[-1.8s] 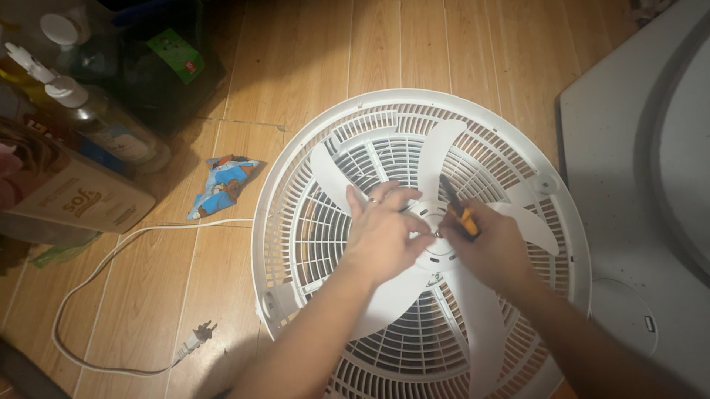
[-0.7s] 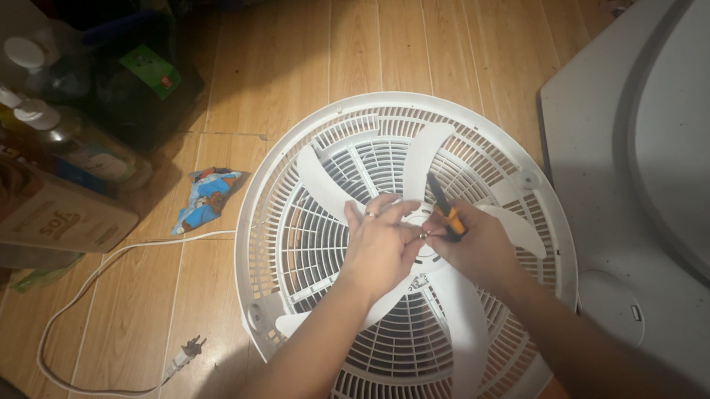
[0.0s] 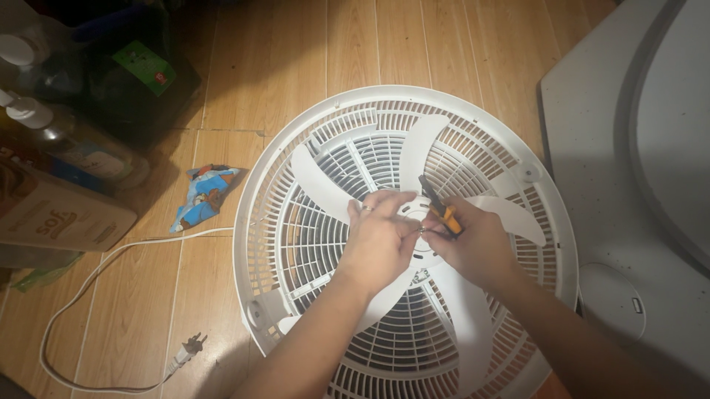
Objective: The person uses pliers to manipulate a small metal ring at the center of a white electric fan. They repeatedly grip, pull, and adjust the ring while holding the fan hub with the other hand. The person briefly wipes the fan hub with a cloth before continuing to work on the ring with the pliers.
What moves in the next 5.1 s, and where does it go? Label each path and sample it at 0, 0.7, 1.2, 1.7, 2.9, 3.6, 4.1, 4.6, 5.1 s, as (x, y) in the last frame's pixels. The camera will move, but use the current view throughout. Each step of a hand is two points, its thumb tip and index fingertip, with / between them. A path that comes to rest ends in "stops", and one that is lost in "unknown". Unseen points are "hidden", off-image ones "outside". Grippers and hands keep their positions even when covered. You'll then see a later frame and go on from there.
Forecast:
orange-handled pliers: (443, 211) (439, 208) (435, 215) (436, 219) (437, 217) (445, 215) (430, 221) (451, 207) (464, 198)
left hand: (413, 238)/(419, 233) (413, 236)/(421, 235) (407, 235)/(417, 229) (406, 226)/(415, 215) (402, 210)/(415, 197) (413, 229)/(417, 223) (410, 227)/(409, 223) (415, 227)/(420, 218) (421, 235)/(417, 227)
right hand: (426, 236)/(431, 215) (428, 233)/(434, 216) (421, 238)/(430, 216) (426, 232)/(429, 218) (427, 229)/(429, 214) (427, 230)/(433, 213) (421, 233)/(429, 213) (425, 232)/(436, 210) (446, 224)/(442, 209)

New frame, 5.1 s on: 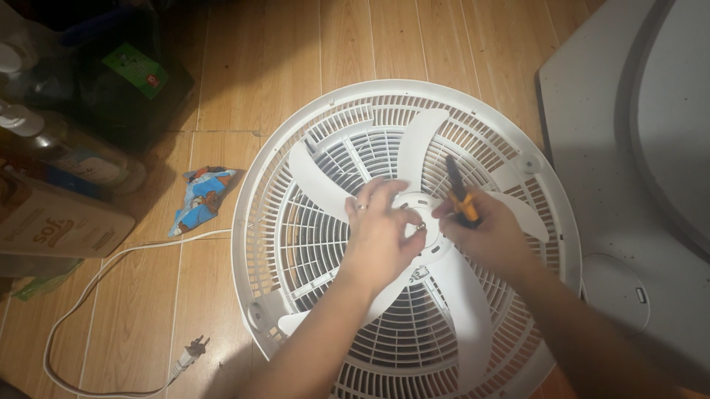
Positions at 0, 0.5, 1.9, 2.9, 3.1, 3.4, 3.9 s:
orange-handled pliers: (463, 198) (450, 208) (449, 198) (462, 231) (452, 248) (450, 242) (436, 253)
left hand: (420, 238)/(416, 230) (419, 234)/(413, 225) (420, 235)/(423, 214) (358, 207)/(362, 176) (363, 211)/(365, 185) (369, 201)/(372, 179) (373, 203)/(375, 182)
right hand: (445, 225)/(441, 211) (439, 232)/(433, 219) (427, 224)/(433, 215) (456, 251)/(481, 202) (447, 265)/(447, 230) (443, 269)/(452, 218) (433, 282)/(432, 230)

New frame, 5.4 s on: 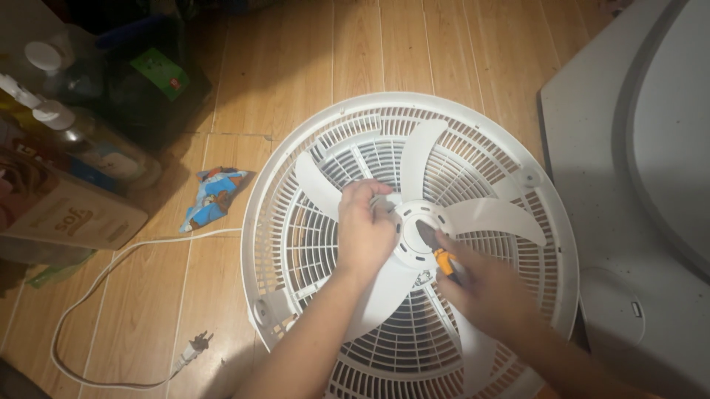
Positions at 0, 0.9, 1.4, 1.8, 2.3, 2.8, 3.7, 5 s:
orange-handled pliers: (440, 254) (508, 219) (462, 243) (460, 242) (496, 202) (432, 216) (430, 198) (425, 215)
left hand: (380, 213)/(387, 194) (420, 231)/(404, 203) (431, 286)/(395, 190) (427, 281)/(395, 195) (420, 275)/(404, 191) (440, 269)/(384, 209) (400, 213)/(372, 175) (425, 267)/(395, 215)
right hand: (440, 281)/(442, 236) (516, 248)/(520, 247) (477, 284)/(475, 264) (476, 275)/(477, 260) (493, 233)/(475, 233) (432, 242)/(433, 226) (423, 230)/(438, 222) (425, 239)/(431, 221)

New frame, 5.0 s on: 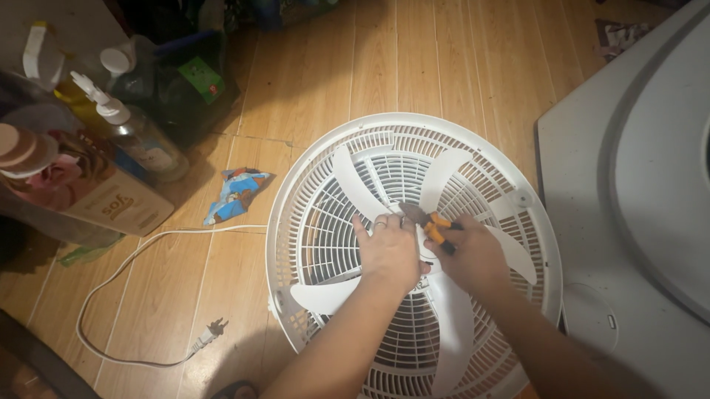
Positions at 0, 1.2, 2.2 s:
orange-handled pliers: (429, 225) (446, 211) (447, 221)
left hand: (426, 271)/(403, 222) (412, 241)/(414, 221) (423, 271)/(414, 226)
right hand: (428, 246)/(434, 231) (425, 235)/(440, 236) (427, 249)/(450, 233)

